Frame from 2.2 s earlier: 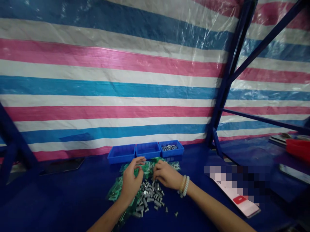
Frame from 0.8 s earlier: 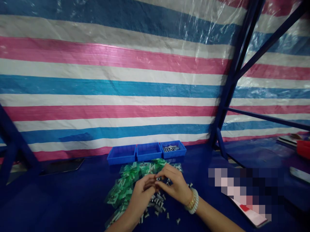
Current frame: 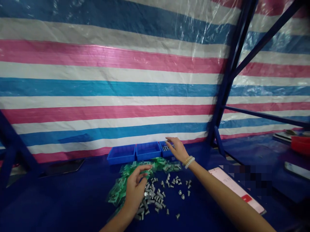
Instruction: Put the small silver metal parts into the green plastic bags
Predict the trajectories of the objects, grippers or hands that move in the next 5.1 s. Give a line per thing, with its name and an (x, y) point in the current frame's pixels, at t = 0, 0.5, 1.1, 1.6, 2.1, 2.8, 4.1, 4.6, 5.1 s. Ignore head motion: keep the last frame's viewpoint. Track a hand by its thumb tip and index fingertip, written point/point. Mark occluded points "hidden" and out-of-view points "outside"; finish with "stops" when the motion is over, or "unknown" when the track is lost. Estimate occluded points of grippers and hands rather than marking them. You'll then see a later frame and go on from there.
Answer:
small silver metal sleeve: hidden (160, 194) (160, 185) (160, 182) (163, 176) hidden hidden hidden hidden
small silver metal sleeve: hidden hidden hidden hidden hidden hidden (156, 187) (159, 184) (170, 147)
left hand: (146, 179)/(151, 169) (144, 175)/(148, 169) (146, 178)/(150, 170) (160, 192)/(167, 188) (153, 184)/(160, 175) (140, 167)/(144, 161) (154, 197)/(163, 191) (148, 193)/(157, 184) (142, 182)/(149, 176)
right hand: (168, 143)/(165, 140) (162, 195)/(162, 194) (162, 187)/(162, 185) (162, 182)/(160, 183) (159, 181)/(162, 175) (161, 169)/(158, 170) (155, 189)/(153, 188) (155, 184)/(156, 181) (170, 150)/(167, 145)

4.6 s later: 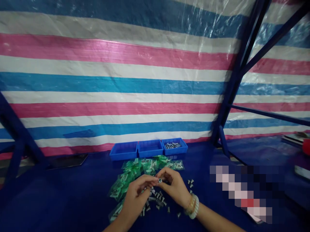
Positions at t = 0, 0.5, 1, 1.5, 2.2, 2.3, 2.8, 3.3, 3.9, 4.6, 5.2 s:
pile of green plastic bags: (122, 184) (122, 184) (122, 184) (122, 184) (122, 184) (122, 184) (129, 197) (128, 200) (121, 189) (129, 182) (124, 178)
small silver metal sleeve: (160, 181) (172, 145) hidden hidden hidden hidden hidden hidden hidden hidden hidden
small silver metal sleeve: hidden hidden (160, 202) (163, 184) (164, 181) (163, 185) (172, 146) hidden hidden hidden hidden
small silver metal sleeve: hidden hidden hidden hidden hidden hidden hidden hidden hidden (144, 183) (157, 170)
left hand: (149, 190)/(158, 182) (143, 179)/(150, 173) (142, 177)/(148, 171) (153, 193)/(160, 181) (154, 196)/(158, 182) (155, 197)/(161, 185) (129, 207)/(135, 183) (121, 221)/(128, 184) (121, 199)/(124, 184) (127, 192)/(129, 181) (156, 183)/(159, 172)
right hand: (156, 182)/(158, 178) (173, 148)/(169, 143) (163, 208)/(162, 204) (168, 189)/(166, 188) (160, 186)/(164, 180) (159, 189)/(163, 183) (171, 148)/(167, 143) (141, 204)/(129, 190) (127, 191)/(129, 178) (142, 182)/(143, 182) (159, 170)/(157, 170)

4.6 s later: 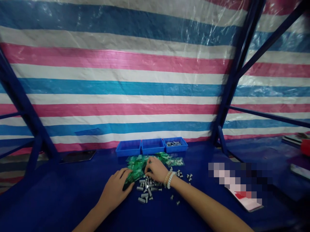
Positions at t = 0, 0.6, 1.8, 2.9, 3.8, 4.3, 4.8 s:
pile of green plastic bags: (134, 172) (134, 159) stops
small silver metal sleeve: (147, 175) (159, 163) hidden hidden hidden hidden hidden
small silver metal sleeve: hidden hidden hidden (156, 174) (160, 166) (170, 141) hidden
left hand: (132, 182)/(134, 173) (158, 174)/(161, 165) (142, 166)/(149, 160) (146, 170)/(153, 165) (153, 176)/(157, 166) (143, 165)/(148, 158) (139, 181)/(144, 181)
right hand: (145, 175)/(146, 175) (160, 163)/(159, 163) (173, 141)/(168, 139) (159, 174)/(156, 173) (158, 167)/(159, 165) (171, 142)/(169, 140) (169, 161)/(166, 162)

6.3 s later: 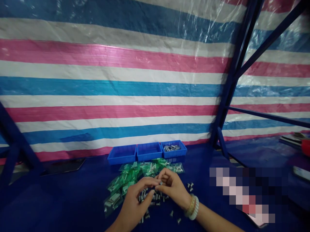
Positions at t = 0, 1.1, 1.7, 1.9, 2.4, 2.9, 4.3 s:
small silver metal sleeve: hidden (136, 203) (153, 188) (158, 189) (156, 183) (167, 149) hidden
left hand: (153, 189)/(157, 186) (131, 202)/(134, 203) (152, 191)/(155, 188) (157, 197)/(160, 198) (153, 188)/(153, 186) (139, 188)/(149, 179) (160, 194)/(159, 196)
right hand: (156, 186)/(160, 181) (171, 168)/(167, 166) (155, 191)/(154, 189) (155, 194)/(157, 192) (159, 185)/(160, 184) (170, 153)/(165, 148) (159, 193)/(158, 191)

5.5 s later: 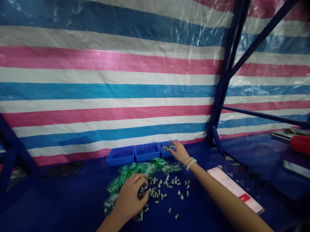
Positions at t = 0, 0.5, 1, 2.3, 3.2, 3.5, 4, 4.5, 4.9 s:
small silver metal sleeve: hidden hidden hidden hidden (144, 207) (144, 206) (155, 186) (158, 187) (158, 185)
left hand: (144, 191)/(149, 188) (143, 196)/(146, 195) (144, 198)/(147, 199) (155, 195)/(159, 194) (138, 208)/(143, 207) (142, 206)/(144, 206) (150, 190)/(153, 190) (154, 192)/(157, 187) (152, 190)/(157, 183)
right hand: (169, 148)/(167, 143) (168, 170)/(163, 163) (169, 173)/(163, 168) (160, 193)/(160, 187) (167, 164)/(164, 163) (165, 170)/(162, 170) (156, 190)/(153, 187) (155, 191)/(157, 189) (154, 190)/(158, 183)

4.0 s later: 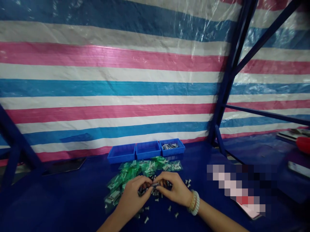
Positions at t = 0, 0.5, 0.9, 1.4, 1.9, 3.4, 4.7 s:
small silver metal sleeve: (155, 184) (158, 185) (159, 183) (167, 143) hidden hidden hidden
small silver metal sleeve: hidden hidden hidden (138, 211) (138, 211) (149, 193) (158, 176)
left hand: (151, 187)/(153, 187) (155, 190)/(157, 185) (153, 188)/(157, 181) (143, 178)/(147, 173) (136, 222)/(140, 209) (142, 195)/(147, 195) (151, 186)/(155, 178)
right hand: (156, 188)/(153, 185) (155, 189)/(157, 187) (154, 188)/(158, 181) (168, 144)/(165, 143) (166, 165)/(162, 164) (162, 174)/(158, 172) (156, 180)/(158, 175)

